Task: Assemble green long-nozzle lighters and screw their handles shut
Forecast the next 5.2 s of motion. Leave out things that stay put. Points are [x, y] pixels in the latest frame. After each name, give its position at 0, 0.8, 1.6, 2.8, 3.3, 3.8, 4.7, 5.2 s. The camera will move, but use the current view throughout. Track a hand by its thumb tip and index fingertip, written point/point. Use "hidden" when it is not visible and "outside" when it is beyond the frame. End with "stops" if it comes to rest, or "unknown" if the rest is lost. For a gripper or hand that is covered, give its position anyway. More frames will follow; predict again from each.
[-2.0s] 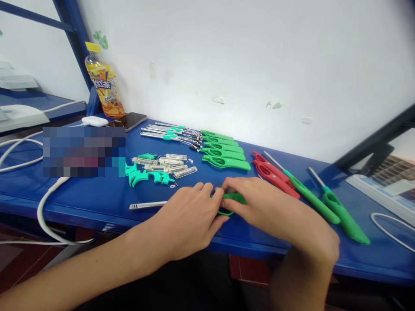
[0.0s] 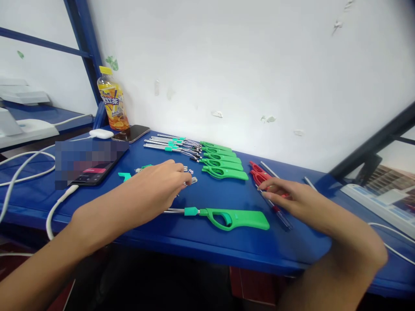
green long-nozzle lighter: [220, 218] [220, 218] [221, 217] [214, 210] [209, 212] [215, 216] [225, 219] [225, 220]
small screwdriver with red and clear handle: [276, 210] [276, 210] hidden hidden hidden [277, 211] [273, 210] [268, 214]
left hand: [178, 184]/[187, 190] [176, 188]/[174, 197] [189, 190]/[184, 197] [150, 232]/[193, 214] [141, 237]/[183, 217] [178, 218]/[209, 218] [205, 218]/[223, 213] [202, 220]/[220, 216]
right hand: [264, 192]/[259, 193] [253, 210]/[252, 201] [248, 232]/[246, 215] [238, 213]/[232, 212] [233, 231]/[226, 210] [262, 195]/[260, 192] [267, 207]/[262, 198] [267, 207]/[258, 199]

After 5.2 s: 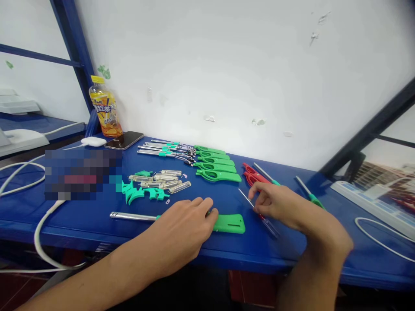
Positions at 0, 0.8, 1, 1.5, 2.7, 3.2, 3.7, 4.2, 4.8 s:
green long-nozzle lighter: [218, 223] [197, 226] stops
small screwdriver with red and clear handle: [261, 215] [248, 208] [245, 207] [238, 197] [236, 198] [244, 197] [242, 200] [238, 203] [245, 187]
left hand: [196, 224]/[213, 219] [205, 194]/[212, 194] [206, 191]/[213, 192] [210, 192]/[217, 189] [202, 201]/[215, 201] [202, 206]/[215, 202] [202, 208]/[214, 204] [203, 212]/[217, 205] [213, 200]/[221, 198]
right hand: [260, 208]/[251, 200] [247, 205]/[241, 198] [243, 204]/[234, 194] [233, 196]/[225, 201] [227, 200]/[222, 203] [232, 200]/[228, 203] unknown

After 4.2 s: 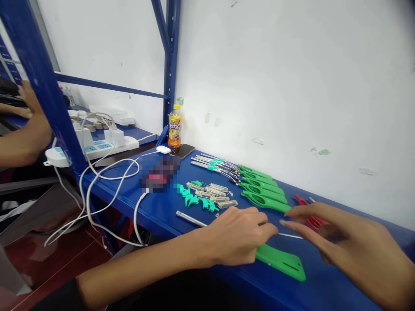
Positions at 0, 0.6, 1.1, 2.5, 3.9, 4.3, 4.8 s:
green long-nozzle lighter: [263, 253] [263, 253] [263, 253] [263, 253] [271, 237] [269, 240] [265, 239]
small screwdriver with red and clear handle: [309, 239] [327, 223] [322, 221] [343, 237] [315, 223] [313, 227] [311, 236]
left hand: [255, 235]/[271, 233] [272, 225]/[280, 226] [277, 232]/[292, 229] [297, 255]/[316, 247] [259, 247]/[265, 238] [255, 252]/[263, 243] [251, 253]/[263, 242]
right hand: [287, 226]/[289, 218] [331, 203]/[325, 213] [325, 218]/[330, 211] [347, 219]/[329, 218] [328, 210]/[303, 204] [304, 202]/[311, 228] [317, 219]/[300, 241]

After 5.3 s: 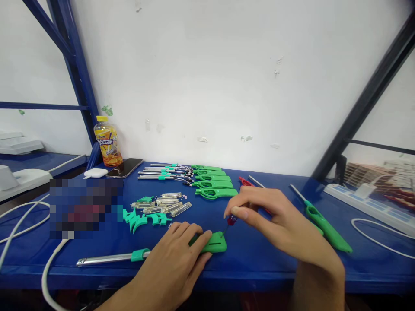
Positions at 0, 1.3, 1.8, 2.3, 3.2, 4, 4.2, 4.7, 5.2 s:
right hand: [230, 210]/[227, 221] [231, 217]/[228, 228] [228, 225]/[231, 228] [229, 221]/[240, 225] [234, 223]/[234, 228] [232, 222]/[232, 226] [236, 219]/[228, 230] [228, 230]/[239, 226] [227, 231]/[236, 225]

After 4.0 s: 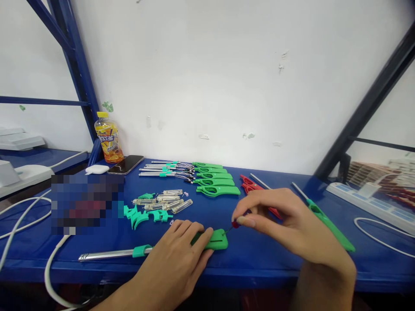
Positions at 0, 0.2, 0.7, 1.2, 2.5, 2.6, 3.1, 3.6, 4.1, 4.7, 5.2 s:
small screwdriver with red and clear handle: [236, 224] [234, 225] [236, 223] [235, 222] [235, 220] [235, 220] [235, 219] [236, 217] [236, 215] [237, 211] [240, 213]
right hand: [235, 220]/[234, 224] [239, 217]/[231, 227] [230, 228]/[241, 223] [229, 228]/[239, 223] [229, 227]/[238, 222] [229, 226]/[238, 223] [230, 227]/[238, 222] [229, 226]/[237, 222] [229, 221]/[235, 221] [226, 218]/[236, 217] [225, 220]/[241, 221]

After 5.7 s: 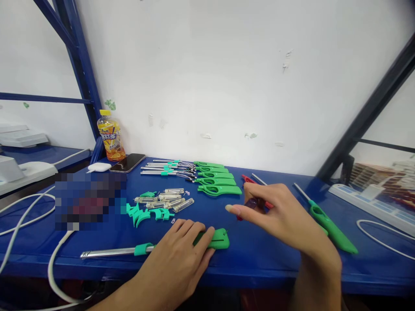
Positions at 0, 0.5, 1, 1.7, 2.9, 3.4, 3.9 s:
green long-nozzle lighter: [201, 237] [201, 237] [201, 237] [202, 239] [199, 230] [202, 222] [207, 226]
small screwdriver with red and clear handle: [243, 213] [235, 201] [236, 218] [233, 217] stops
left hand: [210, 248]/[217, 232] [211, 250]/[217, 233] [212, 249]/[218, 232] [209, 248]/[217, 231] [198, 242]/[216, 233] [171, 215]/[194, 204] [178, 219]/[196, 211]
right hand: [226, 209]/[251, 216] [231, 196]/[235, 200] [243, 221]/[244, 218] [234, 233]/[229, 223] [233, 271]/[232, 246] [236, 253]/[236, 235] [253, 251]/[238, 233]

